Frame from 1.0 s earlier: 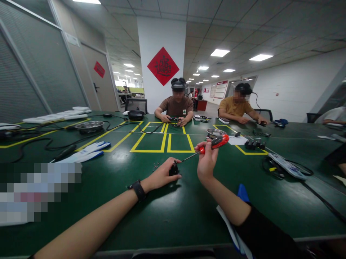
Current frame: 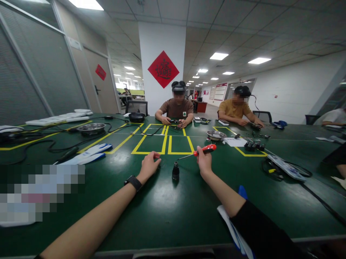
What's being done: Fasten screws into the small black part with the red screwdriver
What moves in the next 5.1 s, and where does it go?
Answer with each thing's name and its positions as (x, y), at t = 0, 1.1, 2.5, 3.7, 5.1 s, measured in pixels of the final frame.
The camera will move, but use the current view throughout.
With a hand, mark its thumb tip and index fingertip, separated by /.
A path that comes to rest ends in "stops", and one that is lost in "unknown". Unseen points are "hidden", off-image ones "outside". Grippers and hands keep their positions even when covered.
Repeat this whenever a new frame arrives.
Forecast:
red and black screwdriver: (201, 152) (190, 156) (183, 166) (180, 170) (180, 170)
small metal screw: hidden hidden (167, 155) (166, 152) (175, 162)
left hand: (161, 158)/(161, 156) (158, 163)/(159, 160) (168, 157)/(166, 154) (170, 157)/(166, 152) (176, 165)/(174, 160)
right hand: (197, 148)/(197, 154) (187, 153)/(185, 157) (187, 167)/(179, 164) (188, 153)/(185, 153) (178, 164)/(175, 163)

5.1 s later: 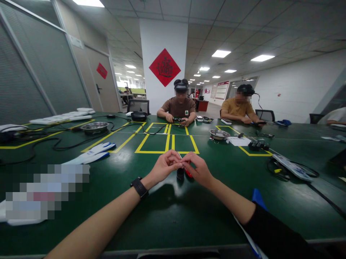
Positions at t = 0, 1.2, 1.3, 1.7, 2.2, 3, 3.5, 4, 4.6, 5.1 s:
red and black screwdriver: (188, 173) (188, 173) (188, 173) (188, 173) (188, 173) (189, 169) (191, 166) (208, 147) (214, 148) (214, 152)
small black part: (181, 175) (180, 169) stops
left hand: (183, 165)/(180, 159) (185, 177)/(180, 170) (184, 175)/(178, 170) (183, 173)/(177, 169) (184, 174)/(177, 169) (184, 173)/(177, 170) (184, 173)/(180, 169) (185, 176)/(185, 163) (185, 176)/(185, 166) (186, 176)/(185, 168)
right hand: (185, 164)/(182, 163) (186, 164)/(185, 163) (184, 167)/(184, 166) (182, 170)/(182, 169) (182, 171)/(183, 171) (191, 164)/(184, 162) (191, 168)/(186, 167) (202, 149)/(201, 145) (208, 147)/(206, 145) (206, 154)/(201, 152)

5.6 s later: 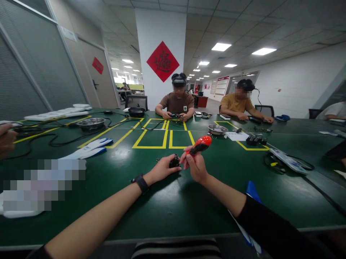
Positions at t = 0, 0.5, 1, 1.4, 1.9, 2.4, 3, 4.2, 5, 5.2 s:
red and black screwdriver: (197, 148) (196, 146) (195, 142) (201, 142) stops
right hand: (188, 154)/(185, 151) (187, 153)/(185, 149) (190, 148)/(190, 137) (191, 145)/(193, 141) (192, 145)/(194, 139) (189, 148)/(193, 138) (188, 147)/(189, 143) (188, 149)/(191, 146) (190, 146)/(192, 144) (190, 145)/(193, 144)

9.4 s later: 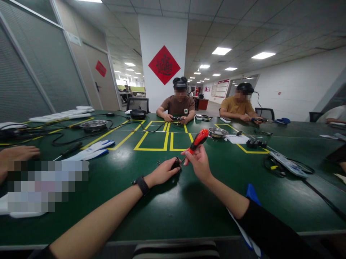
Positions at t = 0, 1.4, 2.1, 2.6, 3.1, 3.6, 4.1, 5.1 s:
red and black screwdriver: (196, 143) (196, 146) (197, 147) (195, 144) (198, 145) (197, 146) (203, 151) (202, 150)

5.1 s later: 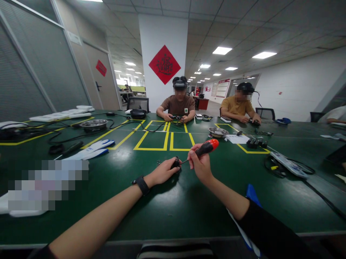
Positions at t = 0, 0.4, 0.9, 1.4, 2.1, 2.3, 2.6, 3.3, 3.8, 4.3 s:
red and black screwdriver: (202, 150) (198, 143) (197, 142) (196, 142) (196, 143) (199, 145) (197, 143) stops
right hand: (192, 152)/(193, 149) (190, 150)/(191, 146) (192, 149)/(190, 146) (192, 150)/(191, 144) (192, 150)/(190, 145) (188, 152)/(192, 149) (192, 151)/(190, 144) (190, 151)/(188, 144) (188, 152)/(191, 145) (189, 151)/(189, 147)

